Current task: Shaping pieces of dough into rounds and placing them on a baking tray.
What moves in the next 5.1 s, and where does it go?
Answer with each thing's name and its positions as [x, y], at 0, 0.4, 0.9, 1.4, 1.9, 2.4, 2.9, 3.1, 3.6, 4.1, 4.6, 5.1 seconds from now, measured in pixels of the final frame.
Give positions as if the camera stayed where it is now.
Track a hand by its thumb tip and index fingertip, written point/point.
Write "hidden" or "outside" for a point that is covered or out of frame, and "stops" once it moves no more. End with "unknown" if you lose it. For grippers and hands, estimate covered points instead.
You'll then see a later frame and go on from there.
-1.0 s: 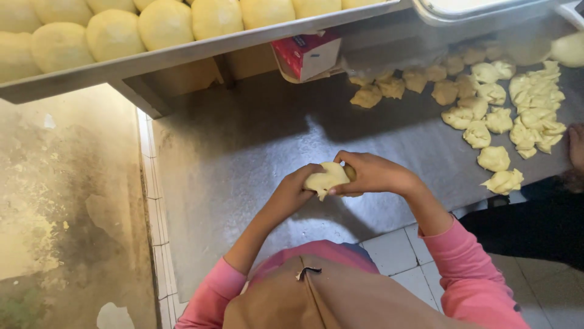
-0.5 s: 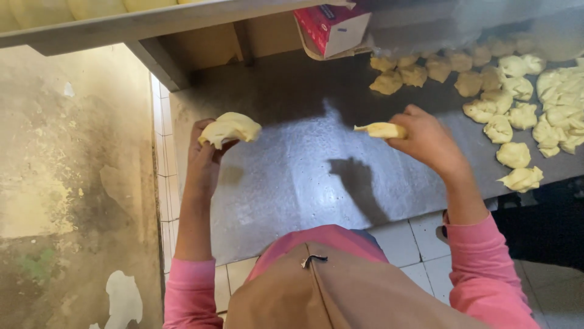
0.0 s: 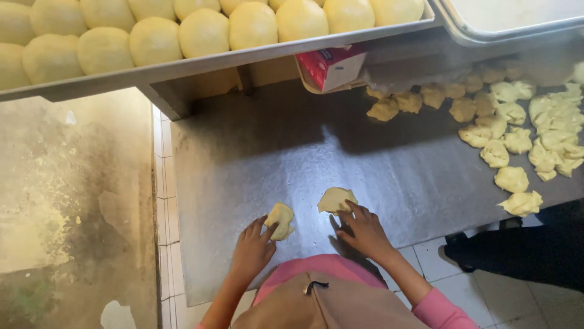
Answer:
pale yellow dough piece: [337, 200] [338, 198] [346, 203] [352, 202] stops
clear plastic clamshell container: [418, 64] [418, 64] [418, 64] [418, 64] [482, 113] [558, 176] [561, 179] [546, 172] [531, 211] [572, 225] [530, 214] [530, 214]
left hand: [273, 245]/[275, 223] [300, 212]/[292, 200] [271, 239]/[277, 221] [283, 231]/[282, 214] [281, 227]/[280, 209] [277, 227]/[275, 209] [278, 225]/[277, 208] [277, 224]/[278, 208] [276, 225]/[276, 209] stops
right hand: [339, 235]/[339, 216] [303, 196]/[309, 184] [337, 221]/[338, 202] [396, 83]/[391, 82] [451, 161]/[453, 155] [488, 200]/[508, 199] [505, 208]/[515, 206] [508, 202]/[510, 200] [467, 196]/[457, 173] [482, 209]/[473, 187] [460, 210]/[444, 189] [465, 212]/[440, 189]

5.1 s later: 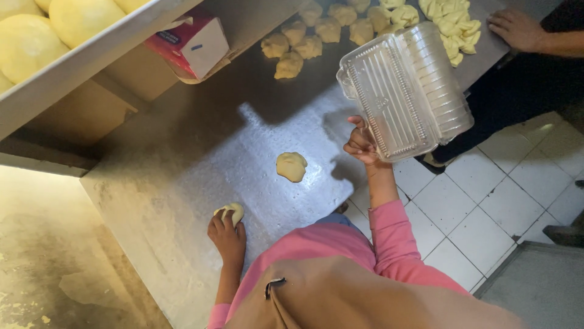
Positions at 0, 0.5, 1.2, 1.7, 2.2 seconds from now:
pale yellow dough piece: [231, 214] [232, 213] [233, 219] [245, 225] [249, 227]
clear plastic clamshell container: [409, 91] [416, 91] [417, 87] [417, 90] [422, 88]
left hand: [238, 224]/[233, 210] [236, 222]/[230, 209] [211, 204]/[226, 211] [242, 214]/[237, 214] [245, 217]/[242, 212]

